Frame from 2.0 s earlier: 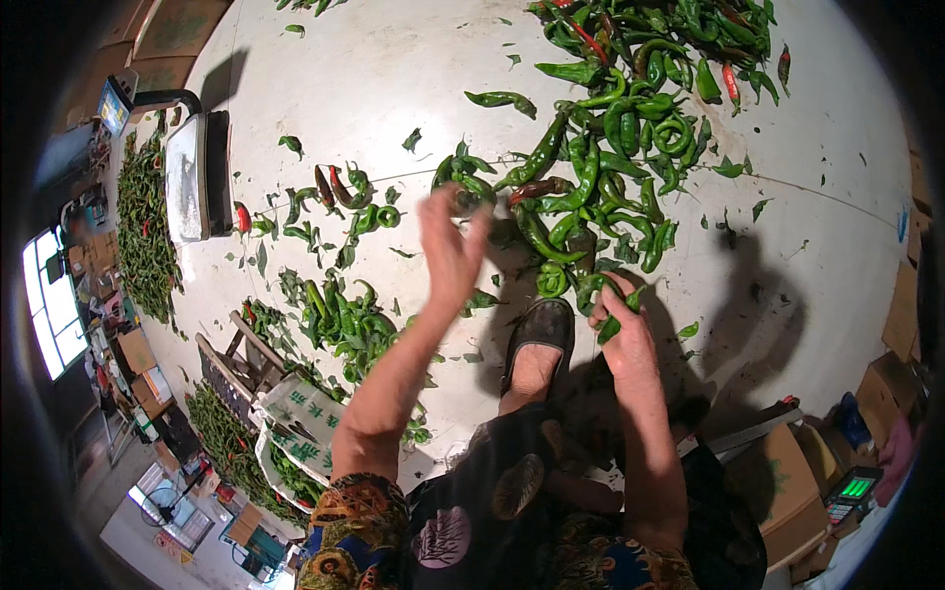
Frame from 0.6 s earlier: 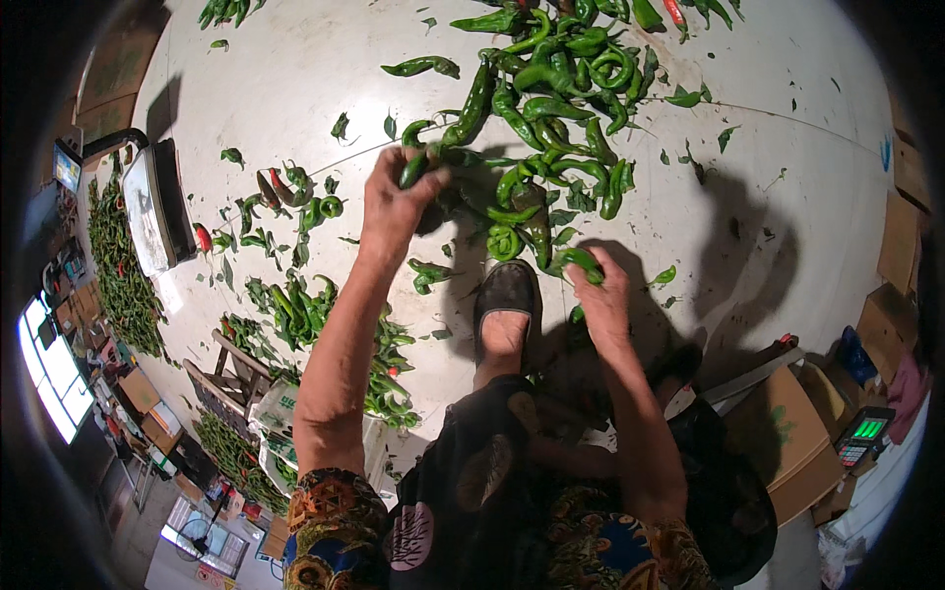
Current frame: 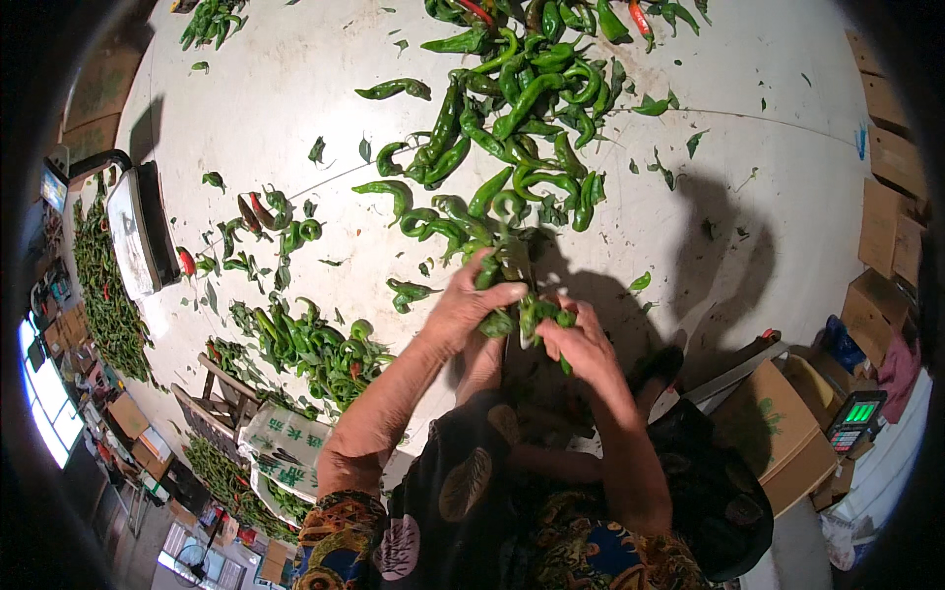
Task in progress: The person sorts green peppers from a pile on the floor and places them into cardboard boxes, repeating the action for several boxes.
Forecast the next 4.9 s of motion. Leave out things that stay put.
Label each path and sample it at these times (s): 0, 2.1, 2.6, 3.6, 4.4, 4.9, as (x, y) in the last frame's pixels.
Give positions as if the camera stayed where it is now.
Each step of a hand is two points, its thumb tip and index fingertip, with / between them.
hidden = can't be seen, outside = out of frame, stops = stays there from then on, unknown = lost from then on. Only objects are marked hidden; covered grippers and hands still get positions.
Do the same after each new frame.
bunch of green peppers: (546, 314) (628, 314) (589, 314) (590, 316) (590, 317) (571, 318)
long dark green pepper: (442, 128) (442, 128) (399, 98) hidden hidden hidden
left hand: (522, 285)/(508, 252) (528, 269)/(523, 246) (439, 113)/(422, 108) (436, 127)/(439, 101) (468, 138)/(468, 107) (221, 257)/(228, 246)
right hand: (535, 324)/(531, 323) (608, 315)/(609, 300) (576, 314)/(578, 307) (577, 318)/(576, 312) (576, 318)/(573, 313) (559, 320)/(558, 312)

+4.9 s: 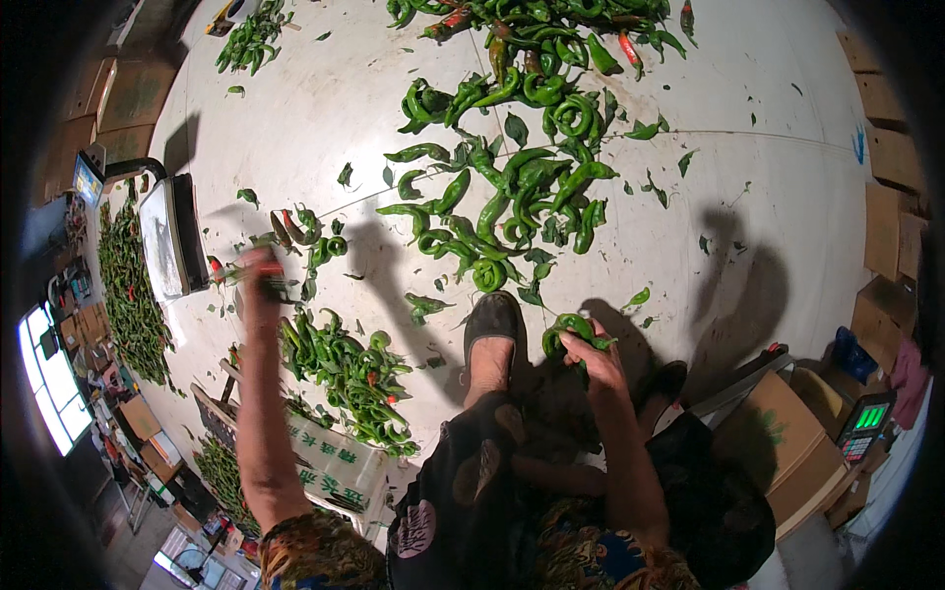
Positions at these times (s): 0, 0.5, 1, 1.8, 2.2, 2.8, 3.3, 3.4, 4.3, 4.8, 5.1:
bunch of green peppers: (577, 332) (586, 326) (591, 322) (599, 319) (608, 318) (625, 320) (629, 320) (630, 321) (693, 337) (811, 565) outside
handful of green peppers: hidden hidden hidden (546, 168) (546, 168) (495, 154) (491, 158) (524, 165) (659, 286) hidden hidden
left hand: (261, 261)/(268, 253) (520, 207)/(498, 194) (529, 269)/(532, 272) (529, 257)/(523, 243) (558, 210)/(548, 185) (510, 169)/(489, 150) (502, 173)/(487, 155) (538, 180)/(516, 156) (653, 323)/(651, 246) (852, 521)/(841, 478) (823, 568)/(821, 532)
right hand: (566, 333)/(566, 326) (579, 326)/(577, 322) (581, 322)/(580, 311) (585, 316)/(583, 303) (593, 318)/(589, 300) (614, 327)/(611, 307) (617, 329)/(617, 308) (617, 328)/(618, 309) (677, 349)/(689, 309) (798, 555)/(826, 514) (791, 578)/(808, 555)

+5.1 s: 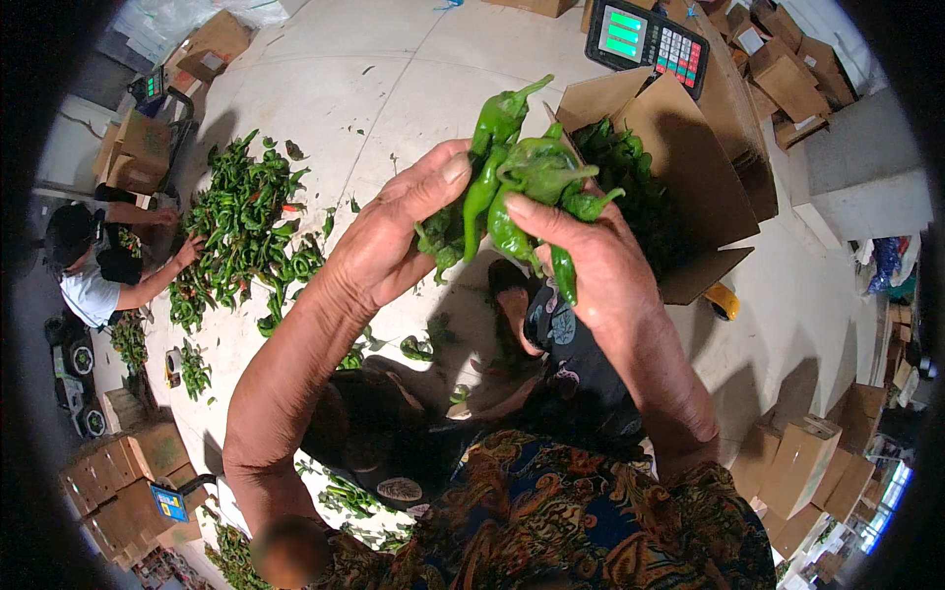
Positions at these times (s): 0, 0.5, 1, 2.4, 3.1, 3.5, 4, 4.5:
bunch of green peppers: (517, 180) (661, 143) (640, 170) hidden hidden hidden hidden hidden
bunch of curly green peppers: hidden hidden hidden (355, 308) (390, 337) (398, 337) (403, 337) (396, 333)
left hand: (456, 152)/(495, 154) (615, 93)/(638, 113) (368, 190)/(382, 181) (355, 320)/(341, 317) (351, 357)/(339, 360) (397, 354)/(386, 346) (348, 391)/(342, 393) (368, 377)/(359, 367)
right hand: (518, 199)/(506, 172) (669, 136)/(647, 112) (671, 219)/(672, 174) (394, 326)/(400, 326) (390, 351)/(390, 348) (386, 341)/(397, 342) (395, 352)/(401, 349) (391, 348)/(395, 346)

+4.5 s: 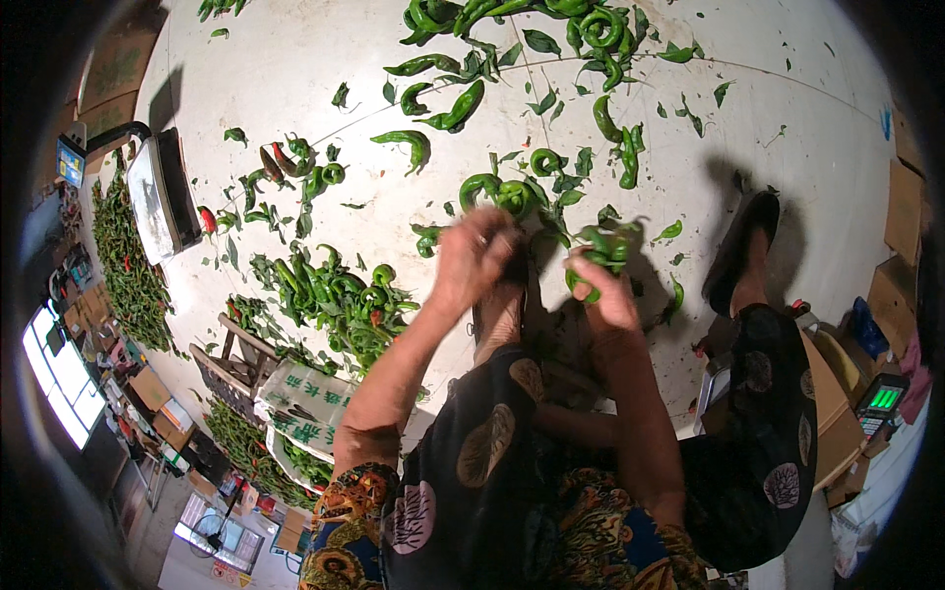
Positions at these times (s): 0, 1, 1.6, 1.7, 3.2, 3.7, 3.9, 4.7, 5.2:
bunch of curly green peppers: (601, 254) (639, 267) (622, 268) (619, 268) (616, 257) (617, 261) (624, 259) (692, 261) (815, 430)
handful of green peppers: (430, 18) (430, 18) (430, 18) (430, 18) (407, 52) (460, 13) (470, 8) (539, 88) (761, 322)
curled green pepper: (477, 187) (505, 187) hidden hidden hidden hidden hidden hidden hidden
left hand: (504, 241)/(506, 217) (511, 211)/(501, 201) (534, 232)/(531, 212) (441, 153)/(410, 138) (428, 43)/(423, 33) (441, 28)/(458, 4) (483, 30)/(475, 4) (503, 51)/(570, 48) (803, 324)/(802, 267)
right hand: (577, 261)/(575, 254) (622, 265)/(619, 247) (610, 269)/(599, 256) (623, 265)/(609, 251) (606, 267)/(593, 251) (598, 283)/(592, 264) (604, 279)/(595, 261) (673, 264)/(660, 242) (780, 376)/(784, 322)

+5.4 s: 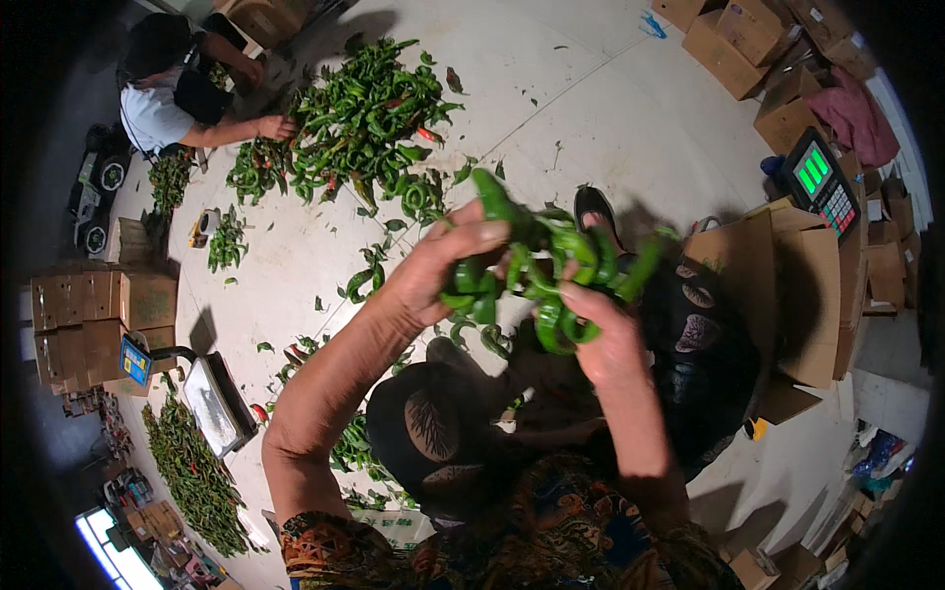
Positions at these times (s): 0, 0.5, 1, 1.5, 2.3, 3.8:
bunch of curly green peppers: (569, 273) (860, 320) (806, 306) hidden hidden hidden
handful of green peppers: (484, 251) (850, 305) hidden hidden hidden hidden
left hand: (500, 229)/(515, 223) (888, 282)/(878, 275) (702, 296)/(705, 276) (421, 204)/(409, 175) (391, 115)/(365, 96) (419, 315)/(414, 302)
right hand: (572, 290)/(572, 246) (869, 325)/(857, 303) (761, 395)/(777, 370) (505, 400)/(501, 375) (520, 355)/(522, 359) (520, 367)/(517, 369)

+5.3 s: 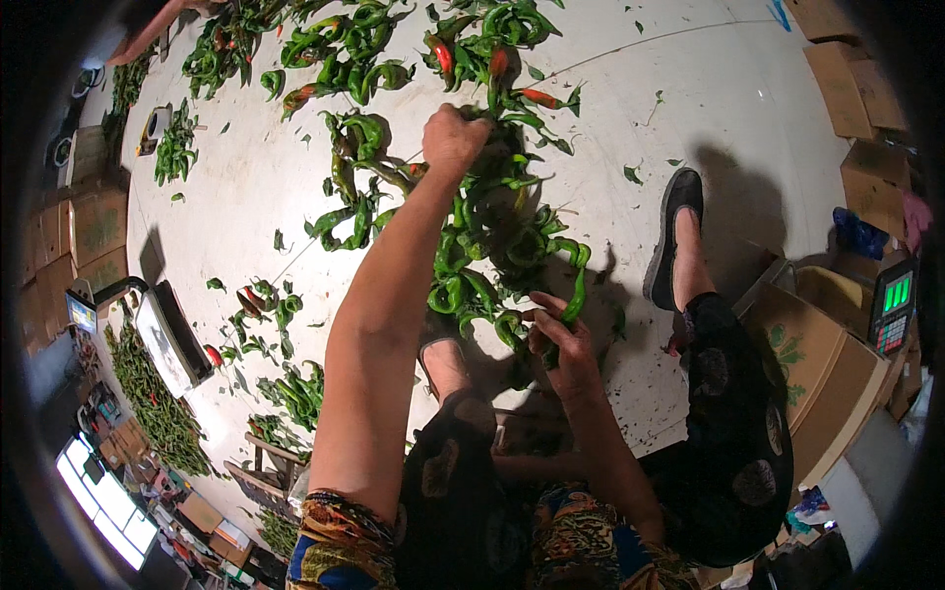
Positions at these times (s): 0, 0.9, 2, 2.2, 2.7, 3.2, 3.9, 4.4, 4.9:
bunch of green peppers: (567, 310) (564, 310) (575, 346) (577, 343) (579, 334) (563, 332) (563, 335) (563, 325) (554, 328)
left hand: (475, 123)/(454, 119) (466, 192)/(470, 168) (564, 333)/(587, 309) (578, 289)/(602, 269) (566, 320)/(572, 316) (497, 258)/(496, 230) (416, 224)/(416, 205) (519, 307)/(537, 288) (450, 178)/(453, 161)
right hand: (537, 317)/(531, 296) (547, 314)/(545, 286) (587, 327)/(574, 314) (591, 327)/(583, 314) (581, 332)/(576, 314) (572, 337)/(561, 318) (570, 338)/(557, 320) (565, 331)/(554, 314) (559, 335)/(546, 322)

